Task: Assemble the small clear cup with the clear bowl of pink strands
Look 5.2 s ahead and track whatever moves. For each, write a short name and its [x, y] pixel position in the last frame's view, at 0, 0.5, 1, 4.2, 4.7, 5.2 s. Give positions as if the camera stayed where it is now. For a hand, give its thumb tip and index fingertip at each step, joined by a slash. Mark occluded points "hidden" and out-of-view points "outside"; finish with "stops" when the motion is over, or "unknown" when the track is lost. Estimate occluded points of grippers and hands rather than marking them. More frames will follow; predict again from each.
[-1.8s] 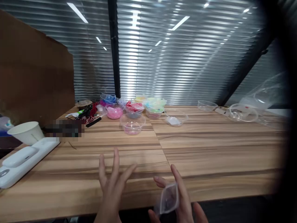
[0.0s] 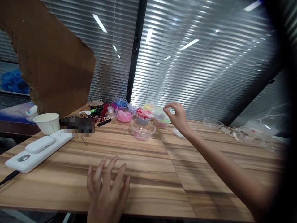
small clear zip bag: hidden hidden hidden hidden [180, 133] [180, 122]
right hand: [165, 109]/[164, 110] [158, 111]/[159, 109] unknown

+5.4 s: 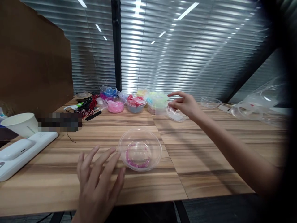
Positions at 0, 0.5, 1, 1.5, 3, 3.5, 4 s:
small clear zip bag: [162, 105] [141, 138] [140, 130] [141, 132] hidden hidden hidden
left hand: [118, 166]/[120, 153] [145, 155]/[147, 129] [149, 139]/[148, 113] [148, 142]/[148, 117] [156, 143]/[169, 131] [162, 157]/[172, 142] [153, 134]/[156, 126]
right hand: [168, 104]/[168, 97] [135, 134]/[141, 129] [144, 129]/[140, 118] [140, 132]/[146, 121] unknown

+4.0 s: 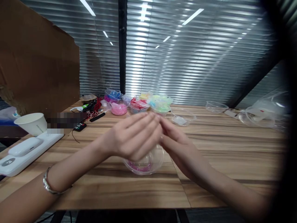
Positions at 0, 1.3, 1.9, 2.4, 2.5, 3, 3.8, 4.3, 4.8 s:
small clear zip bag: hidden [139, 118] [139, 129] [142, 128] [143, 128] [140, 127] [136, 137] [134, 138] [134, 136]
left hand: [154, 138]/[158, 130] [149, 125]/[145, 115] [151, 142]/[151, 137] [153, 137]/[154, 135] [153, 136]/[156, 133] [145, 119]/[155, 119] [142, 144]/[141, 131] [142, 144]/[139, 133] [140, 140]/[140, 125]
right hand: [161, 129]/[157, 107] [152, 125]/[139, 114] [152, 138]/[144, 144] [148, 138]/[143, 140] [148, 137]/[144, 139] [154, 127]/[147, 109] [139, 165]/[139, 160] [136, 169]/[134, 170] [135, 165]/[139, 170]

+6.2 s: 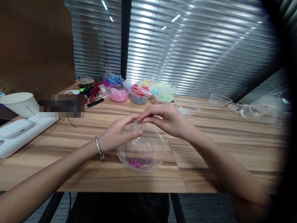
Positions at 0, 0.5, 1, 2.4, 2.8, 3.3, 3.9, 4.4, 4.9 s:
right hand: [143, 121]/[138, 122] [142, 125]/[138, 122] [143, 124]/[139, 124] [142, 124]/[137, 125] [141, 125]/[137, 124] [142, 124]/[136, 124] [143, 126]/[139, 128] [143, 124]/[139, 125] [143, 124]/[138, 126]

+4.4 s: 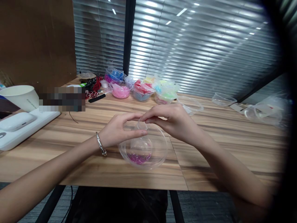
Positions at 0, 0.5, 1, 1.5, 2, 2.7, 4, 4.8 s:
small clear zip bag: [142, 129] [142, 129] [142, 129] [142, 129] [142, 129] [142, 128] [133, 125] [134, 124]
left hand: [148, 133]/[148, 119] [149, 133]/[148, 119] [149, 134]/[148, 119] [149, 134]/[148, 119] [149, 134]/[148, 118] [148, 133]/[148, 117] [142, 119]/[139, 113] [142, 120]/[139, 113]
right hand: [146, 120]/[142, 122] [146, 121]/[141, 123] [146, 121]/[141, 122] [147, 120]/[141, 122] [147, 121]/[142, 122] [149, 118]/[141, 119] [140, 138]/[137, 145] [139, 133]/[138, 136]

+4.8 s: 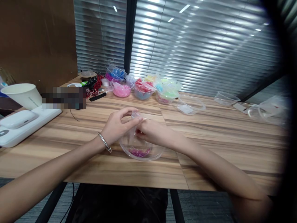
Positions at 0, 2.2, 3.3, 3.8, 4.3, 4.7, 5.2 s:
left hand: [143, 119]/[139, 112] [146, 128]/[142, 111] [145, 122]/[142, 111] [146, 126]/[147, 115] stops
right hand: [140, 132]/[139, 135] [141, 145]/[138, 152] [147, 116]/[146, 118] [146, 114]/[141, 116] [144, 115]/[140, 117] stops

